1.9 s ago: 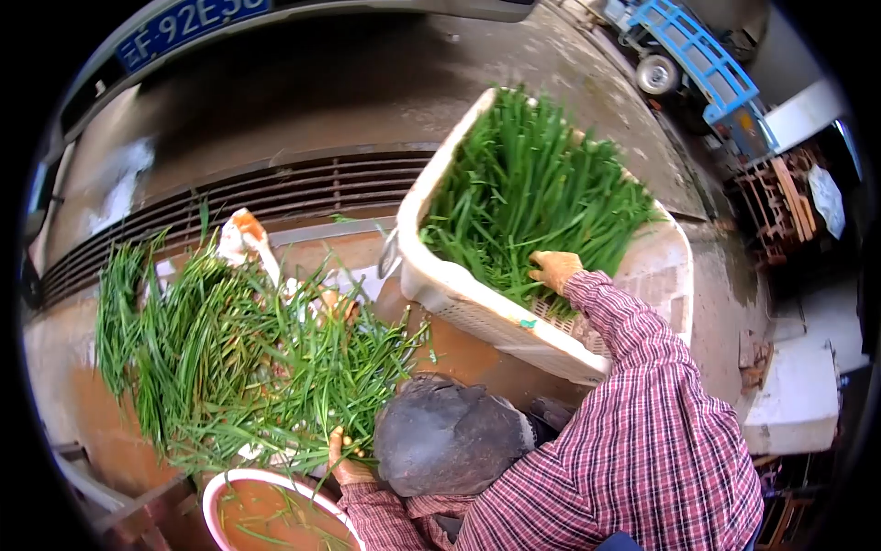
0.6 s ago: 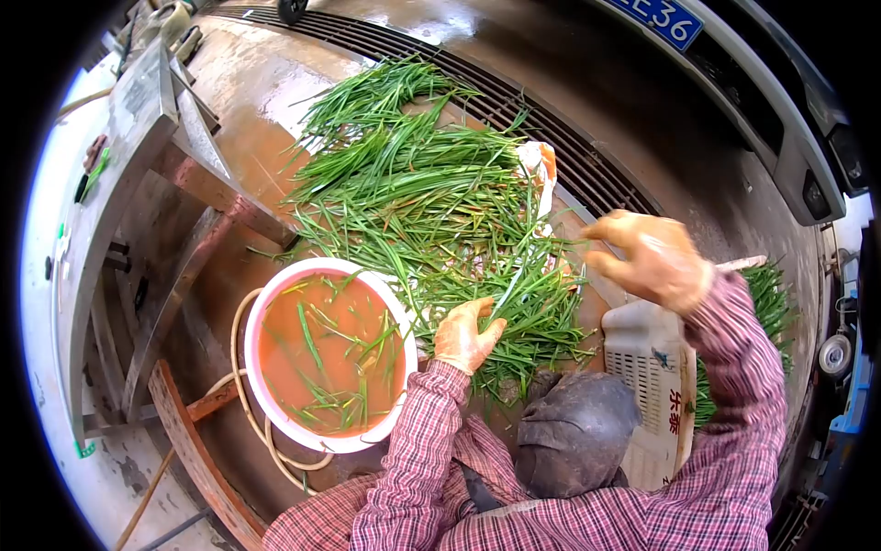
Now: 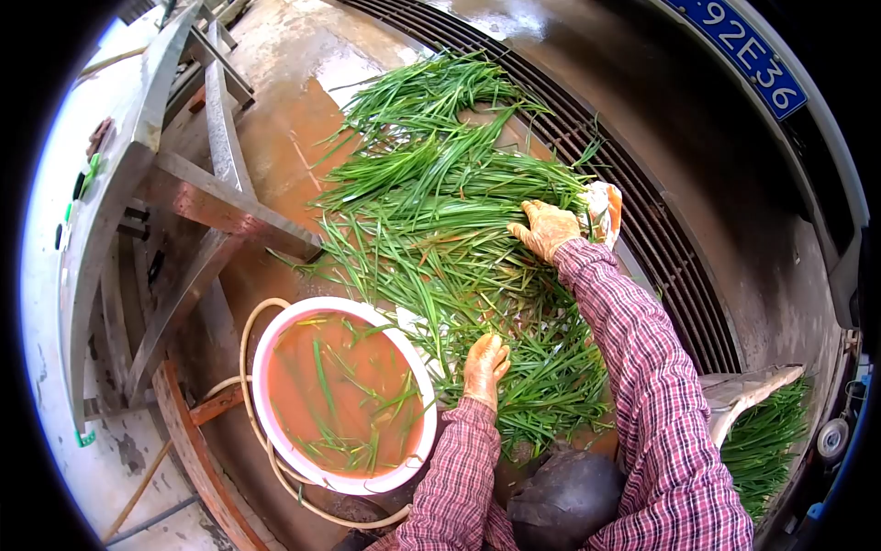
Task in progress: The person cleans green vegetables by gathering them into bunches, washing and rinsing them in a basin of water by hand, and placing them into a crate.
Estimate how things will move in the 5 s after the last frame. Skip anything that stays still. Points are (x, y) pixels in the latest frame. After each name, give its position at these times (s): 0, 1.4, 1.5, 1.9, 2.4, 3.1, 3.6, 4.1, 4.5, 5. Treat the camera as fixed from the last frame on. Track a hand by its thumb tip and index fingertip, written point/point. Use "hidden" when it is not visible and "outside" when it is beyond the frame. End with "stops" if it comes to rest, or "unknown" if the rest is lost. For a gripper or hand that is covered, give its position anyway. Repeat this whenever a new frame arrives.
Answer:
bunch of green garlic chives: (420, 269) (457, 276) (456, 272) (444, 278) (449, 277) (436, 295) (447, 305) (439, 301) (464, 285) (376, 336)
left hand: (493, 337)/(490, 334) (501, 298)/(484, 302) (500, 297)/(487, 295) (500, 296)/(474, 309) (498, 295)/(473, 315) (460, 327)/(476, 319) (463, 337)/(476, 330) (439, 345)/(469, 327) (499, 350)/(480, 322) (415, 394)/(404, 348)
right hand: (510, 225)/(526, 203) (527, 251)/(532, 237) (518, 235)/(518, 215) (507, 221)/(502, 196) (510, 231)/(508, 214) (478, 343)/(481, 309) (510, 299)/(527, 300) (480, 381)/(505, 329) (507, 376)/(500, 330) (478, 421)/(454, 351)

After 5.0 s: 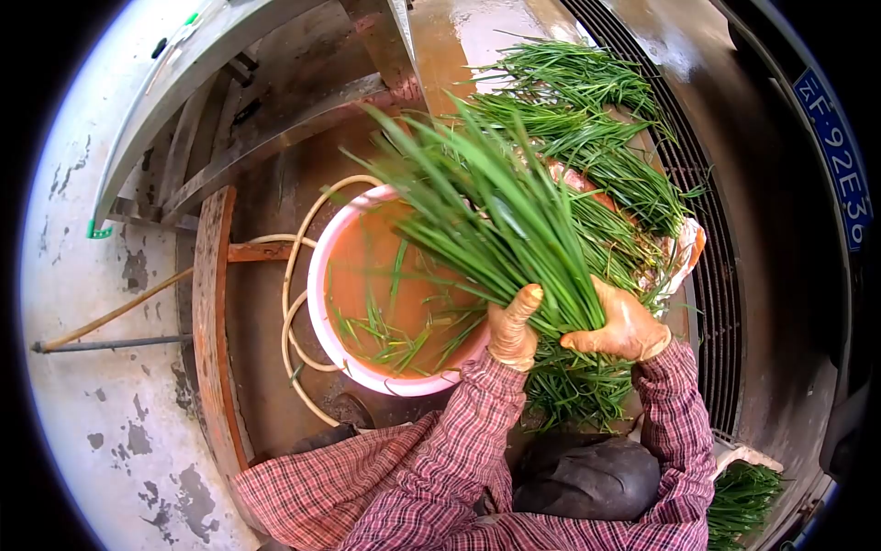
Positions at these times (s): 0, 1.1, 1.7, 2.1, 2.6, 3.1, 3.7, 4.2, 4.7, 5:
bunch of green garlic chives: (509, 227) (406, 243) (411, 254) (338, 226) (359, 261) (353, 255) (301, 209) (339, 279) (341, 295) (341, 289)
left hand: (534, 288)/(525, 251) (435, 297)/(441, 303) (437, 261)/(468, 250) (377, 265)/(392, 250) (386, 291)/(384, 293) (336, 245)/(336, 256) (334, 242)/(326, 221) (381, 289)/(357, 269) (369, 295)/(344, 268) (365, 291)/(331, 266)
right hand: (566, 343)/(566, 274) (433, 302)/(464, 290) (427, 262)/(471, 226) (371, 256)/(394, 226) (380, 292)/(418, 269) (346, 259)/(377, 228) (336, 257)/(332, 222) (392, 313)/(389, 288) (376, 221)/(373, 235) (366, 155)/(359, 165)

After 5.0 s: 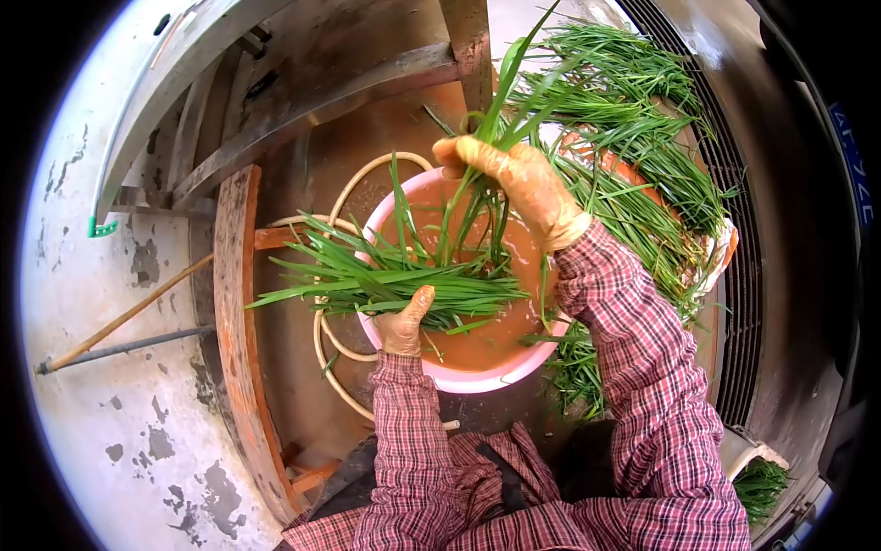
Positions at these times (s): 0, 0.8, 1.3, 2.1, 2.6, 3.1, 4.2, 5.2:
bunch of green garlic chives: (399, 285) (386, 266) (385, 243) (381, 262) (395, 234) (400, 234) (428, 246) (400, 309)
left hand: (430, 289)/(385, 258) (412, 273)/(389, 250) (433, 260)/(411, 235) (444, 284)/(415, 254) (444, 251)/(422, 231) (440, 236)/(420, 214) (436, 234)/(400, 208) (337, 339)/(349, 321)
right hand: (464, 145)/(445, 154) (471, 295)/(464, 242) (446, 284)/(432, 266) (429, 319)/(435, 273) (434, 296)/(440, 268) (468, 288)/(470, 236) (562, 193)/(558, 178) (460, 272)/(446, 260)

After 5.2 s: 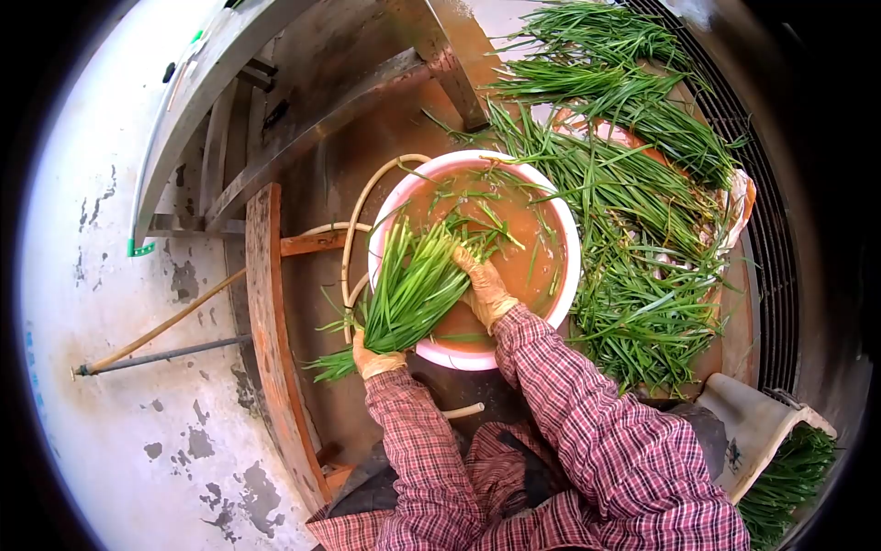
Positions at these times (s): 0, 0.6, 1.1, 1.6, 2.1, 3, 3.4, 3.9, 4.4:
bunch of green garlic chives: (410, 292) (418, 320) (415, 318) (405, 312) (413, 312) (411, 319) (422, 313) (412, 313) (407, 311)
left hand: (357, 327)/(369, 310) (353, 337)/(364, 328) (365, 334)/(375, 322) (378, 329)/(383, 315) (368, 332)/(377, 318) (361, 328)/(373, 315) stops
right hand: (456, 247)/(448, 241) (451, 266)/(444, 267) (445, 262)/(437, 264) (425, 251)/(428, 256) (567, 141)/(575, 156) (451, 304)/(457, 277) (513, 234)/(523, 225) (466, 314)/(475, 298) (436, 309)/(455, 296)

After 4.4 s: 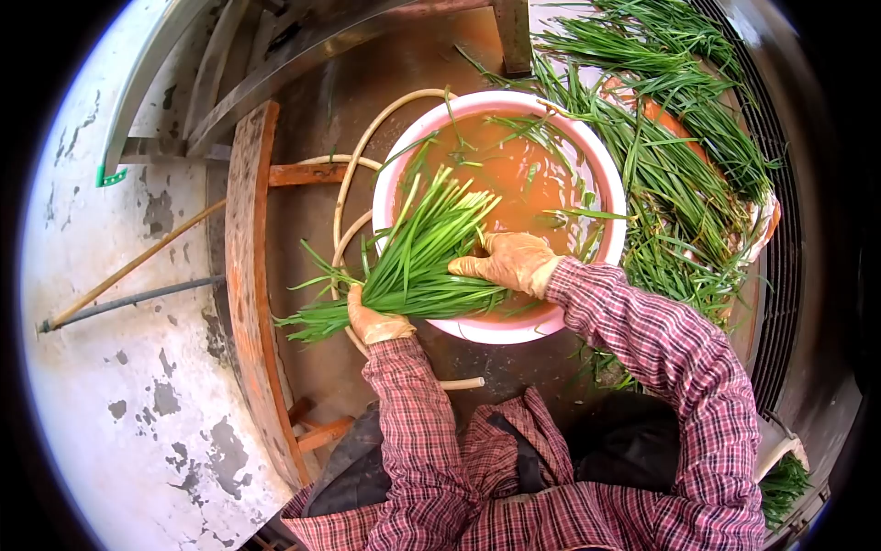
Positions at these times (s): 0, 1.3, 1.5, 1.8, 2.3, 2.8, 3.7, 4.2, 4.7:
bunch of green garlic chives: (416, 264) (430, 256) (430, 253) (432, 257) (431, 255) (422, 263) (413, 304) (400, 306) (413, 298)
left hand: (354, 283)/(369, 268) (357, 279)/(370, 267) (357, 280)/(371, 267) (357, 279)/(371, 269) (356, 280)/(371, 267) (355, 287)/(363, 268) (340, 312)/(327, 276) (361, 306)/(340, 265) (358, 306)/(340, 266)
right hand: (457, 268)/(475, 255) (473, 235)/(478, 224) (495, 205)/(501, 205) (508, 219)/(509, 209) (555, 216)/(560, 205) (506, 279)/(514, 284) (530, 214)/(534, 219) (450, 309)/(446, 265) (476, 225)/(469, 226)

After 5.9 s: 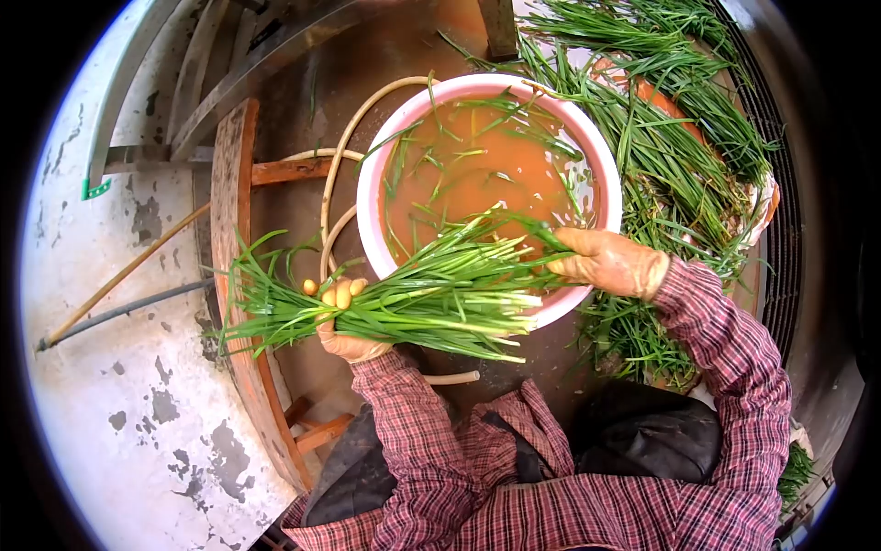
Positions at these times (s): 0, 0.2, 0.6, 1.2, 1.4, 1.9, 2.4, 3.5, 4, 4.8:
bunch of green garlic chives: (406, 296) (407, 297) (406, 297) (395, 308) (388, 307) (396, 302) (408, 274) (404, 243) (397, 256) (760, 206)
left hand: (328, 316)/(309, 284) (324, 315)/(306, 283) (327, 314)/(308, 282) (350, 315)/(330, 280) (342, 316)/(325, 279) (318, 310)/(312, 285) (349, 255)/(344, 239) (328, 272)/(343, 252) (324, 250)/(326, 232) (787, 188)/(745, 56)
right hand: (553, 268)/(540, 246) (659, 274)/(647, 252) (701, 309)/(708, 292) (458, 310)/(458, 294) (486, 300)/(488, 283) (546, 256)/(547, 241) (495, 307)/(476, 241) (460, 225)/(472, 180) (544, 220)/(541, 217) (700, 366)/(755, 172)

